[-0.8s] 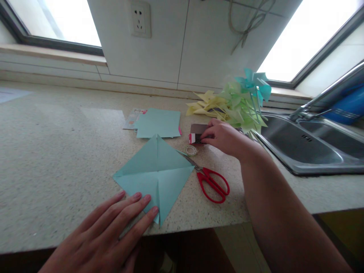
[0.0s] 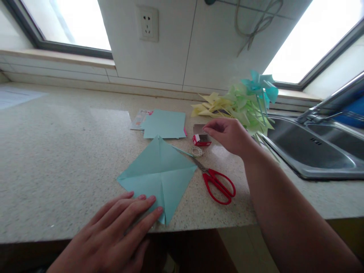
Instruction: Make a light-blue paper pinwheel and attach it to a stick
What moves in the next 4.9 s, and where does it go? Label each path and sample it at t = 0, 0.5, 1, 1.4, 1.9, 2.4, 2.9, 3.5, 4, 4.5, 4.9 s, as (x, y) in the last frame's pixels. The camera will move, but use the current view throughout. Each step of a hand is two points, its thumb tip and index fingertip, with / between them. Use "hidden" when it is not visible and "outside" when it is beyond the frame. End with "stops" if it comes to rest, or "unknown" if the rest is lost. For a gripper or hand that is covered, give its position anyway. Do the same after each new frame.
light-blue pinwheel paper with diagonal cuts: (161, 173) (154, 181) (153, 182) (154, 182) (156, 183) (156, 187) (155, 187) (153, 182) (153, 179) (153, 179) (158, 180)
small metal pin: (203, 129) (191, 143) (168, 160) (148, 178) (140, 179) (136, 182) (136, 186) (140, 192) (143, 196) hidden hidden
left hand: (135, 229)/(162, 214) (142, 232)/(156, 229) (135, 209)/(141, 211) (139, 200)/(145, 195) (140, 190)/(147, 188) (140, 190)/(147, 188) (140, 190)/(142, 185) (138, 195)/(138, 199) (138, 201)/(140, 202) (133, 213)/(139, 212) (131, 218)/(141, 217)
right hand: (204, 130)/(204, 131) (191, 140)/(194, 138) (171, 161)/(165, 154) (150, 180)/(149, 178) (146, 181)/(141, 183) (144, 185)/(138, 188) (146, 191)/(139, 190) (143, 194)/(144, 188) (157, 180)/(156, 181) (194, 172)/(187, 171) (196, 179)/(185, 179)

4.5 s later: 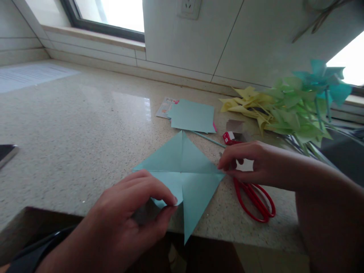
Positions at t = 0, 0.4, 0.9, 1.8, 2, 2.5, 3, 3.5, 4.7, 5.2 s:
light-blue pinwheel paper with diagonal cuts: (181, 174) (183, 176) (186, 178) (188, 183) (185, 179) (181, 176) (180, 178) (181, 178) (178, 181) (179, 183)
left hand: (164, 209)/(173, 211) (162, 215)/(176, 217) (163, 216)/(180, 220) (173, 214)/(182, 216) (170, 210)/(182, 213) (172, 209)/(182, 213) (174, 209)/(181, 215) (176, 212)/(182, 216) (171, 208)/(175, 210) (175, 210)/(177, 219)
right hand: (231, 175)/(221, 173) (231, 184)/(218, 181) (231, 187)/(220, 188) (201, 187)/(205, 181) (197, 190)/(195, 191) (198, 183)/(197, 194) (193, 202)/(199, 209) (194, 206)/(199, 216) (186, 211)/(182, 198) (197, 199)/(192, 194)

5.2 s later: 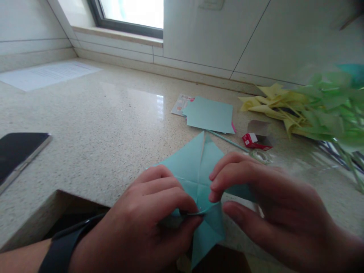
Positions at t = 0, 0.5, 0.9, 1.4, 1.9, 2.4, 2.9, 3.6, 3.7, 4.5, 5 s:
light-blue pinwheel paper with diagonal cuts: (198, 184) (194, 186) (194, 185) (198, 185) (197, 178) (201, 181) (210, 182) (198, 177) stops
left hand: (193, 213)/(196, 223) (193, 214)/(199, 222) (192, 217)/(196, 225) (189, 208)/(197, 216) (183, 197)/(198, 203) (179, 202)/(199, 209) (177, 199)/(193, 203) (187, 200)/(197, 206) (187, 200)/(197, 207) (189, 201)/(198, 208) (189, 201)/(196, 204)
right hand: (219, 205)/(216, 199) (223, 153)/(222, 151) (209, 156)/(206, 145) (220, 167)/(211, 151) (231, 198)/(209, 176) (228, 197)/(218, 194) (268, 192)/(249, 200) (211, 185)/(210, 184) (209, 187)/(208, 187) (204, 197)/(202, 194) (206, 214)/(201, 195)

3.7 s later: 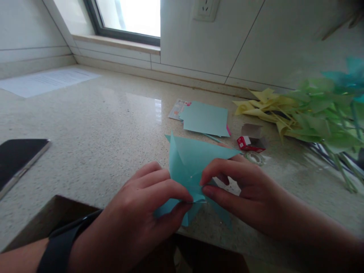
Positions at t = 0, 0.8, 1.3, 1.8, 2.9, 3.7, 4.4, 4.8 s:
light-blue pinwheel paper with diagonal cuts: (192, 179) (191, 181) (191, 181) (192, 180) (190, 176) (200, 172) (199, 179) (198, 181)
left hand: (183, 202)/(192, 208) (185, 204)/(193, 209) (185, 203)/(191, 205) (186, 204)/(192, 201) (183, 200)/(192, 210) (174, 189)/(185, 198) (178, 189)/(182, 194) (179, 189)/(183, 195)
right hand: (203, 189)/(202, 189) (199, 199)/(197, 196) (201, 215)/(196, 196) (204, 208)/(198, 202) (206, 142)/(202, 127) (223, 138)/(215, 135) (228, 155)/(227, 155) (227, 160)/(225, 160)

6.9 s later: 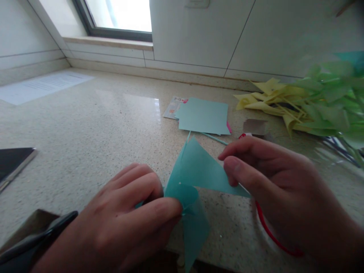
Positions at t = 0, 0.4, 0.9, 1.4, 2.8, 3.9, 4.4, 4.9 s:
light-blue pinwheel paper with diagonal cuts: (188, 188) (190, 192) (189, 188) (191, 189) (182, 196) (180, 197) (179, 193) (178, 194)
left hand: (167, 210)/(182, 213) (169, 213)/(180, 222) (171, 216)/(184, 221) (172, 212)/(182, 215) (165, 217)/(176, 218) (168, 211)/(174, 217) (168, 211)/(173, 217) (164, 209)/(174, 220)
right hand: (221, 160)/(217, 165) (221, 168)/(200, 157) (226, 156)/(218, 135) (215, 172)/(203, 173) (196, 199)/(193, 197) (197, 217)/(190, 207) (196, 208)/(187, 201) (194, 208)/(185, 204)

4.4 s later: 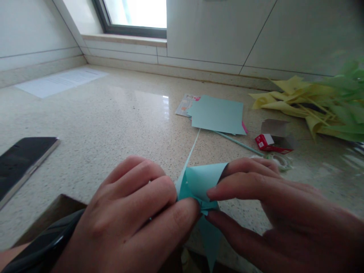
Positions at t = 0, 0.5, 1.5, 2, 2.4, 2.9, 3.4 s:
light-blue pinwheel paper with diagonal cuts: (198, 191) (198, 192) (197, 191) (198, 190) (197, 186) stops
left hand: (187, 208)/(192, 215) (184, 206)/(193, 217) (186, 207)/(192, 214) (188, 204)/(191, 208) (188, 198)/(171, 139) (201, 213)/(206, 184) (196, 206)/(204, 198)
right hand: (215, 207)/(209, 200) (214, 207)/(208, 202) (214, 209)/(210, 203) (218, 208)/(214, 209) (223, 195)/(217, 191) (229, 200)/(219, 200) (238, 200)/(239, 199)

